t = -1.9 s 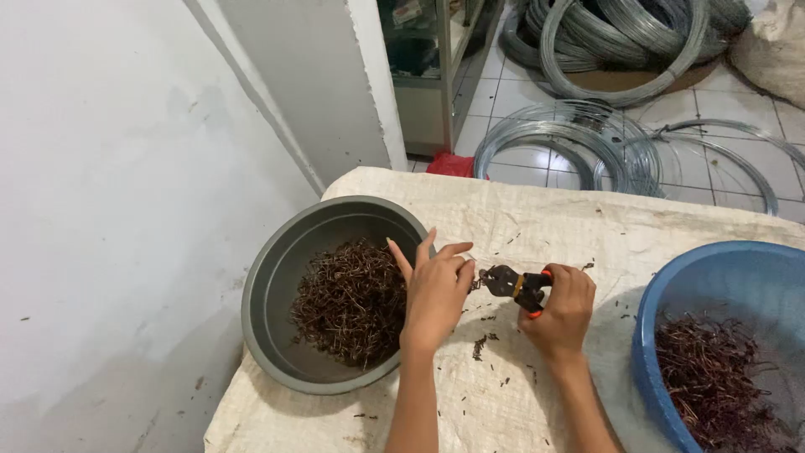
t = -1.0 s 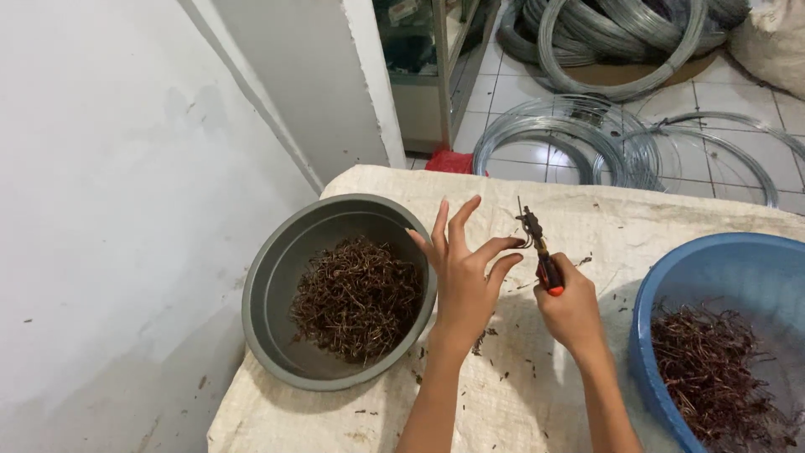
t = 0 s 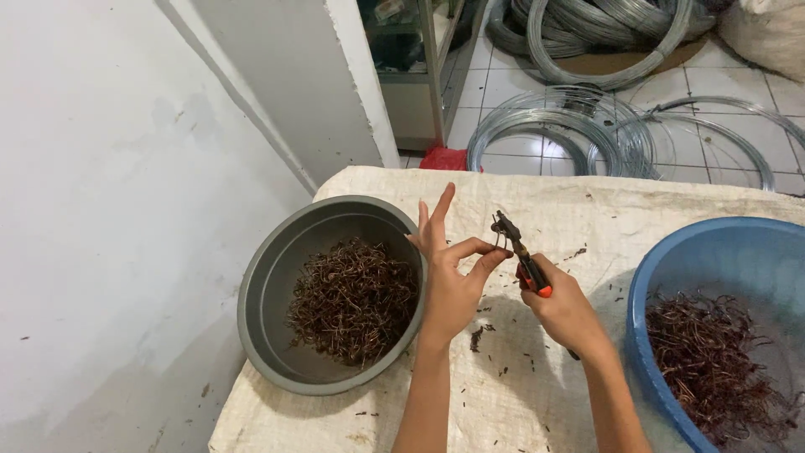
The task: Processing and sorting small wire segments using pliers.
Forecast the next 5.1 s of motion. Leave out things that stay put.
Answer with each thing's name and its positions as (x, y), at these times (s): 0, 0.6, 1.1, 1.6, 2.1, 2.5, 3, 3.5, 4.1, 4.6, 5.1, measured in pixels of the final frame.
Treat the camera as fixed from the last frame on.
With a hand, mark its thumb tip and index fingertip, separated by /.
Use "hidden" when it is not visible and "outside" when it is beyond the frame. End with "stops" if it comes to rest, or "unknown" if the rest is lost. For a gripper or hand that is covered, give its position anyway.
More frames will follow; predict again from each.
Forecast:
black and orange cutting pliers: (528, 264) (529, 268) (528, 275) (524, 278) (527, 284) (521, 284) (537, 280) (542, 298) stops
small bent brown wire piece: (499, 235) (499, 237) (496, 239) (498, 241) (492, 248) (488, 299) (488, 299) (497, 285) (510, 268) (505, 275) (507, 290)
left hand: (510, 249)/(508, 254) (509, 253)/(505, 259) (506, 251)/(502, 258) (507, 250)/(502, 258) (474, 231)/(478, 244) (459, 252)/(453, 247) (471, 258)/(462, 252) (476, 258)/(466, 252) (504, 259)/(498, 255) (499, 255)/(492, 259) (506, 274)/(492, 272)
right hand: (527, 298)/(521, 281) (527, 298)/(523, 284) (524, 300)/(520, 284) (518, 301)/(520, 293) (514, 303)/(517, 295) (508, 302)/(512, 291) (524, 297)/(555, 276) (491, 305)/(500, 287) (513, 287)/(504, 270) (517, 275)/(509, 272) (507, 282)/(506, 274)

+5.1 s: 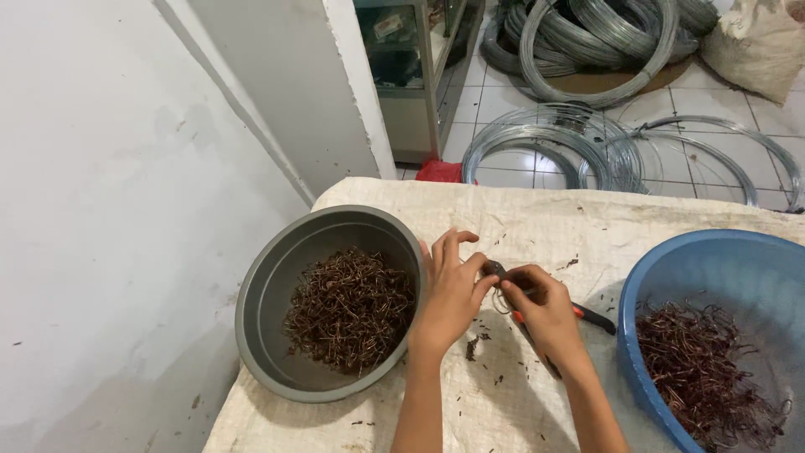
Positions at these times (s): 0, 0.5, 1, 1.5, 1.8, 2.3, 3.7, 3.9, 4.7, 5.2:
black and orange cutting pliers: (536, 305) (536, 305) (525, 301) (524, 303) (523, 290) (527, 280) (505, 293) (505, 294) (501, 305) (500, 301)
small bent brown wire piece: (501, 294) (506, 273) (485, 264) (481, 266) (483, 266) (472, 256) (468, 259) (468, 261) (459, 269) (461, 265)
left hand: (499, 279)/(486, 277) (508, 272)/(498, 269) (486, 256)/(480, 257) (481, 259)/(473, 259) (483, 259)/(473, 258) (469, 248)/(461, 248) (468, 251)/(463, 253) (469, 252)/(464, 255) (463, 256)/(458, 258) (462, 251)/(457, 254)
right hand: (500, 287)/(500, 280) (512, 275)/(511, 271) (512, 340)/(542, 281) (536, 326)/(558, 299) (543, 306)/(545, 307) (529, 315)/(526, 313) (513, 335)/(502, 315) (516, 337)/(501, 315) (504, 334)/(496, 311) (500, 334)/(498, 312)

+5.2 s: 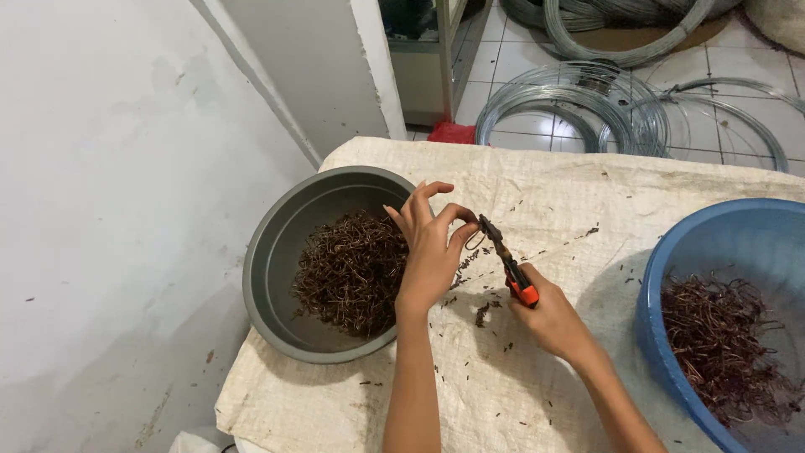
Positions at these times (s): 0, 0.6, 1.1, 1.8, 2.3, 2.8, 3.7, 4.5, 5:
black and orange cutting pliers: (516, 274) (522, 275) (540, 266) (532, 267) (530, 276) stops
small bent brown wire piece: (477, 235) (481, 238) (493, 239) (483, 238) (542, 260) hidden hidden hidden hidden
left hand: (480, 221)/(474, 224) (469, 222)/(469, 218) (489, 255)/(478, 250) (483, 255)/(472, 248) (538, 273)/(531, 264) (549, 276)/(540, 248) (344, 263)/(338, 246) (356, 254)/(349, 248) (365, 253)/(361, 249)
right hand: (513, 307)/(512, 286) (522, 306)/(517, 286) (546, 292)/(546, 279) (519, 293)/(558, 270) (539, 272)/(542, 265) (601, 279)/(635, 256) (393, 273)/(382, 247) (380, 247)/(384, 245) (382, 266)/(383, 252)

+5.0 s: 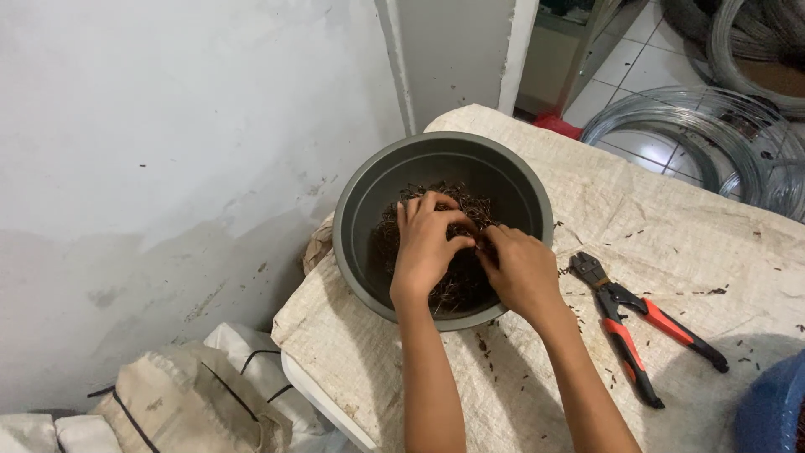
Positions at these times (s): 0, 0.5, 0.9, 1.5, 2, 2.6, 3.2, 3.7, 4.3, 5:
small bent brown wire piece: hidden hidden (530, 246) (687, 324) (687, 315) (721, 313) (720, 317) (714, 301) (701, 289) (698, 291)
left hand: (476, 241)/(472, 235) (471, 235)/(467, 234) (525, 243)/(517, 237) (673, 326)/(668, 311) (678, 323)/(672, 309) (707, 330)/(697, 318) (735, 336)/(707, 326) (736, 311)/(708, 318) (707, 284)/(675, 316) (727, 303)/(728, 271)
right hand: (482, 258)/(486, 244) (479, 250)/(486, 231) (540, 251)/(531, 242) (702, 341)/(713, 326) (696, 309)/(683, 318) (743, 311)/(718, 311) (743, 304)/(721, 298) (716, 306)/(713, 280) (693, 306)/(697, 279) (731, 301)/(699, 296)

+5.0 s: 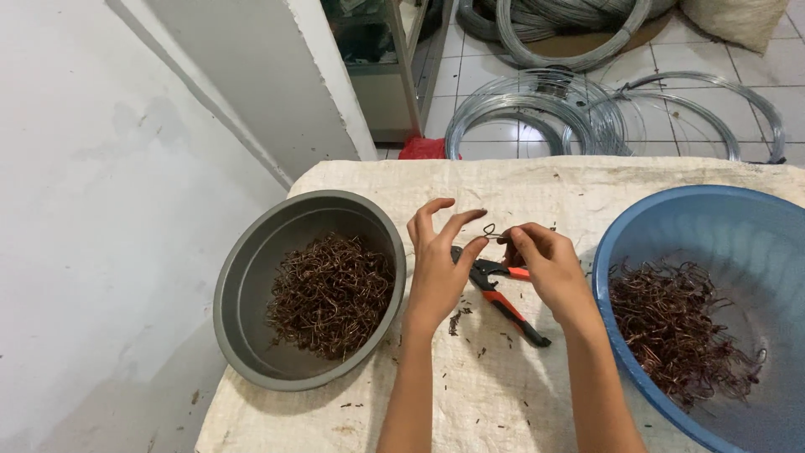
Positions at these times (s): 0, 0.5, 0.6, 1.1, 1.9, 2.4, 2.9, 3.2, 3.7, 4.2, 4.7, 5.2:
black and orange cutting pliers: (501, 282) (501, 282) (501, 282) (501, 282) (501, 282) (498, 269) (489, 253) (479, 268) (491, 256) (493, 253) (500, 257) (494, 260)
small bent brown wire piece: (496, 234) (493, 266) (490, 266) (477, 245) (469, 252) (448, 238) (429, 225) (432, 226) stops
left hand: (490, 237)/(486, 214) (493, 278)/(487, 270) (490, 280)/(486, 272) (482, 263)/(477, 259) (473, 261)/(467, 259) (454, 244)/(448, 244) (440, 233)/(432, 232) (439, 231)/(434, 234) (445, 231)/(438, 233) stops
right hand: (515, 231)/(500, 237) (497, 243)/(488, 254) (492, 245)/(484, 254) (512, 243)/(513, 229) (511, 327)/(530, 272) (519, 284)/(520, 262) (497, 295)/(493, 259) (478, 302)/(481, 260) (491, 290)/(491, 261) (504, 279)/(502, 245) (515, 292)/(517, 272) (507, 297)/(503, 278)

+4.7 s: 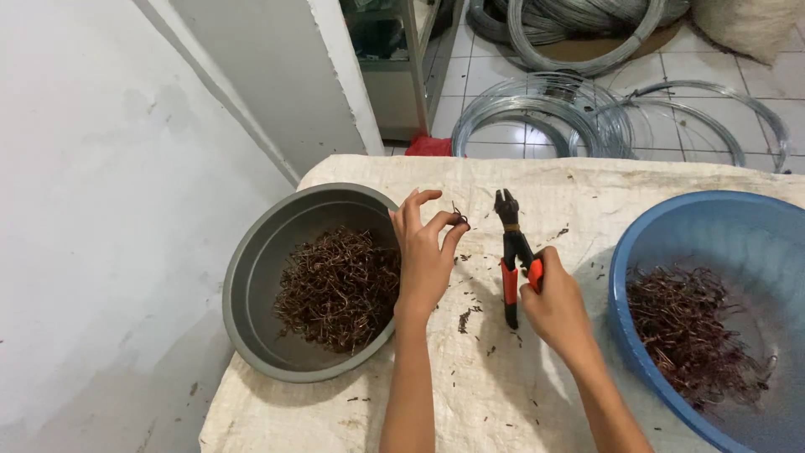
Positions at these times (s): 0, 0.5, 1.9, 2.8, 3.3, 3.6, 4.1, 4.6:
black and orange cutting pliers: (518, 254) (512, 258) (503, 256) (503, 255) (502, 256) (501, 257) (502, 256) (485, 269)
left hand: (471, 222)/(462, 227) (466, 220)/(458, 222) (469, 226)/(461, 231) (466, 227)/(458, 231) (464, 227)/(456, 233) (463, 226)/(455, 232) (465, 227)/(461, 230) (452, 216)/(446, 228)
right hand: (532, 291)/(534, 270) (524, 295)/(520, 276) (504, 288)/(502, 259) (503, 285)/(502, 260) (501, 286)/(502, 261) (500, 286)/(500, 262) (496, 284)/(502, 259) (496, 304)/(486, 266)

